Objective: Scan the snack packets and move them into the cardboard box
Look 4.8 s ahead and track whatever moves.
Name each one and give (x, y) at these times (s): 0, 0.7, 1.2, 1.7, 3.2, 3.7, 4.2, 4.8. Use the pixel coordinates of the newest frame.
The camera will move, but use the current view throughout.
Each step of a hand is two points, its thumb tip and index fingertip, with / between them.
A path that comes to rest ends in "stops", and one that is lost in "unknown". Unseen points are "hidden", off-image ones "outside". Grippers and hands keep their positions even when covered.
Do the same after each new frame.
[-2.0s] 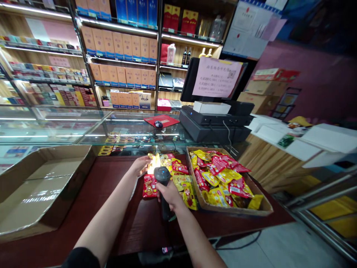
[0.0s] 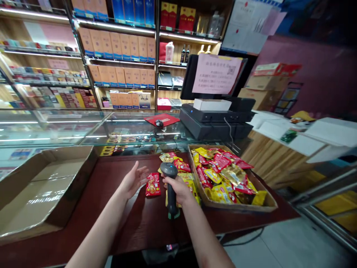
black handheld barcode scanner: (170, 184) (163, 184) (168, 182) (165, 181) (246, 160) (180, 163) (165, 174) (168, 181)
red snack packet: (153, 185) (151, 187) (153, 169) (155, 165) hidden hidden hidden hidden
gold foil snack packet: (167, 157) (167, 157) (167, 157) (167, 157) (167, 157) (167, 157) (152, 165) (150, 178)
left hand: (139, 162)/(149, 166) (153, 178)/(154, 176) (154, 170)/(154, 165) (157, 167)/(157, 163) (198, 128)/(205, 141) unknown
right hand: (163, 179)/(162, 175) (154, 182)/(154, 178) (159, 178)/(159, 178) (157, 179)/(158, 183) (237, 155)/(235, 151) (172, 156)/(173, 154) (157, 172)/(157, 169) (160, 179)/(157, 177)

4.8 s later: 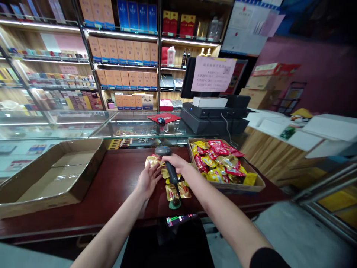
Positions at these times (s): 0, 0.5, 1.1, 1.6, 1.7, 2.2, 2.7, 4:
black handheld barcode scanner: (168, 163) (170, 165) (171, 179) (169, 177) (169, 177) (175, 170) (229, 166) (178, 158)
gold foil snack packet: (153, 163) (157, 173) (160, 150) (162, 149) (162, 149) (164, 149) (207, 164) (213, 170)
red snack packet: hidden hidden hidden hidden hidden hidden (175, 152) (166, 153)
left hand: (150, 163)/(160, 162) (160, 170)/(161, 166) (162, 149)/(160, 147) (164, 149)/(162, 147) (165, 149)/(162, 148) (166, 147)/(165, 147) (212, 153)/(210, 154) (169, 160)/(168, 157)
right hand: (162, 161)/(159, 159) (164, 168)/(161, 167) (160, 179)/(161, 178) (161, 176)/(162, 178) (161, 176)/(162, 179) (166, 166)/(165, 165) (219, 161)/(218, 157) (172, 154)/(172, 154)

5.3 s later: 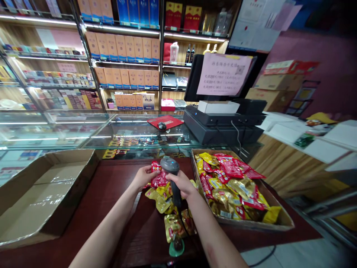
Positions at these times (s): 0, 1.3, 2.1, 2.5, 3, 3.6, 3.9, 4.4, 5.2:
black handheld barcode scanner: (173, 177) (178, 178) (238, 162) (209, 166) (170, 184) (171, 183) (174, 175) (178, 177) (169, 188)
red snack packet: (159, 174) (162, 166) (206, 161) stops
yellow snack packet: hidden hidden hidden (175, 185) (175, 185) (157, 173) (163, 169) (158, 165) (161, 157)
left hand: (160, 171)/(161, 169) (164, 166)/(164, 165) (203, 135)/(211, 150) (172, 139)/(182, 155) (139, 167)/(154, 174) (146, 168)/(148, 168) (163, 168)/(159, 165) (161, 163)/(158, 161) (164, 155)/(162, 153)
right hand: (166, 177)/(163, 173) (168, 176)/(168, 172) (230, 154)/(228, 152) (202, 160)/(199, 156) (159, 181)/(159, 177) (162, 180)/(160, 179) (168, 173)/(167, 170) (170, 175)/(169, 172) (160, 187)/(162, 191)

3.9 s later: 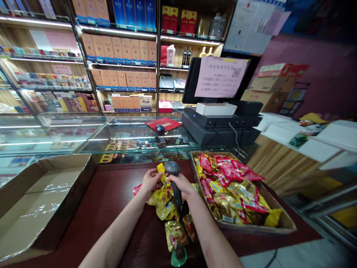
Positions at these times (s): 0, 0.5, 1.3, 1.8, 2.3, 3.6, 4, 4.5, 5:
black handheld barcode scanner: (174, 179) (178, 182) (169, 194) (170, 192) (206, 191) (226, 205) (189, 205) (186, 201) (181, 193)
yellow snack packet: (162, 173) (157, 169) (160, 161) (160, 161) (188, 174) (254, 215) stops
yellow snack packet: hidden (167, 192) (167, 192) (167, 192) (167, 192) (167, 192) (167, 192) (167, 189) (161, 181)
left hand: (162, 172)/(158, 169) (160, 167)/(157, 165) (163, 159)/(161, 156) (163, 159)/(162, 157) (188, 165)/(192, 172) (166, 164)/(176, 171) (152, 181)/(157, 183) (171, 197)/(168, 191) (164, 188)/(164, 184)
right hand: (168, 177)/(167, 175) (169, 180)/(169, 177) (160, 193)/(162, 198) (162, 191)/(161, 194) (195, 185)/(193, 179) (214, 201)/(210, 194) (181, 199)/(180, 196) (178, 195)/(178, 192) (174, 188)/(171, 183)

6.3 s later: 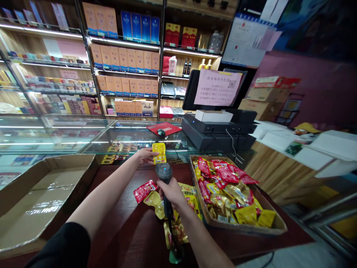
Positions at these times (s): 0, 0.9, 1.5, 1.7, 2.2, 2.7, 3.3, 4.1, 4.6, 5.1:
black handheld barcode scanner: (166, 185) (204, 184) (281, 189) (279, 192) (184, 195) (178, 187) (173, 180) (167, 193) (165, 189) (179, 182)
yellow snack packet: (159, 153) (179, 174) (233, 174) (239, 177) stops
red snack packet: (145, 191) (145, 191) (145, 191) (145, 191) (145, 191) (148, 190) (159, 167) (159, 162) (158, 161) (163, 171)
left hand: (161, 153)/(159, 152) (173, 157)/(181, 172) (224, 149)/(233, 166) (209, 148)/(215, 162) (146, 168)/(150, 173) (146, 198)/(143, 190) (156, 170)/(154, 166) (160, 162)/(156, 159) (160, 161)/(157, 159) (162, 167)/(160, 166)
right hand: (157, 182)/(158, 185) (195, 178)/(193, 174) (264, 181)/(263, 178) (265, 183)/(259, 176) (177, 190)/(173, 187) unknown

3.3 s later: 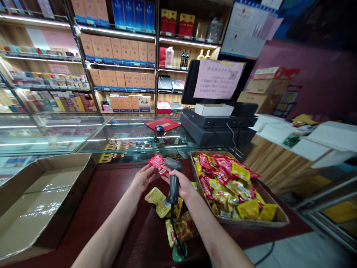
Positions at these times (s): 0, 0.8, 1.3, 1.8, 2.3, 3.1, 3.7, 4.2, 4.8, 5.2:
black handheld barcode scanner: (174, 178) (168, 191) (166, 187) (180, 179) (228, 169) (226, 172) (177, 194) (173, 195) (179, 180) (177, 183)
red snack packet: (159, 165) (159, 159) (158, 158) (163, 168) (202, 161) (205, 163) stops
pale gold snack packet: (158, 201) (158, 201) (158, 201) (158, 201) (158, 201) (158, 201) (158, 201) (158, 203) (161, 178) (160, 153)
left hand: (156, 167)/(153, 164) (160, 159)/(156, 156) (159, 158)/(157, 156) (162, 164)/(160, 163) (194, 142)/(203, 155) (187, 144)/(193, 154) (145, 176)/(152, 184) (145, 189)/(151, 201) (161, 175)/(157, 171) (161, 152)/(157, 147)
right hand: (169, 173)/(168, 168) (158, 186)/(159, 190) (157, 186)/(159, 189) (172, 174)/(172, 170) (218, 162)/(219, 161) (216, 164)/(213, 161) (168, 189)/(169, 188) (162, 192)/(164, 191) (169, 175)/(170, 173) (165, 178)/(165, 176)

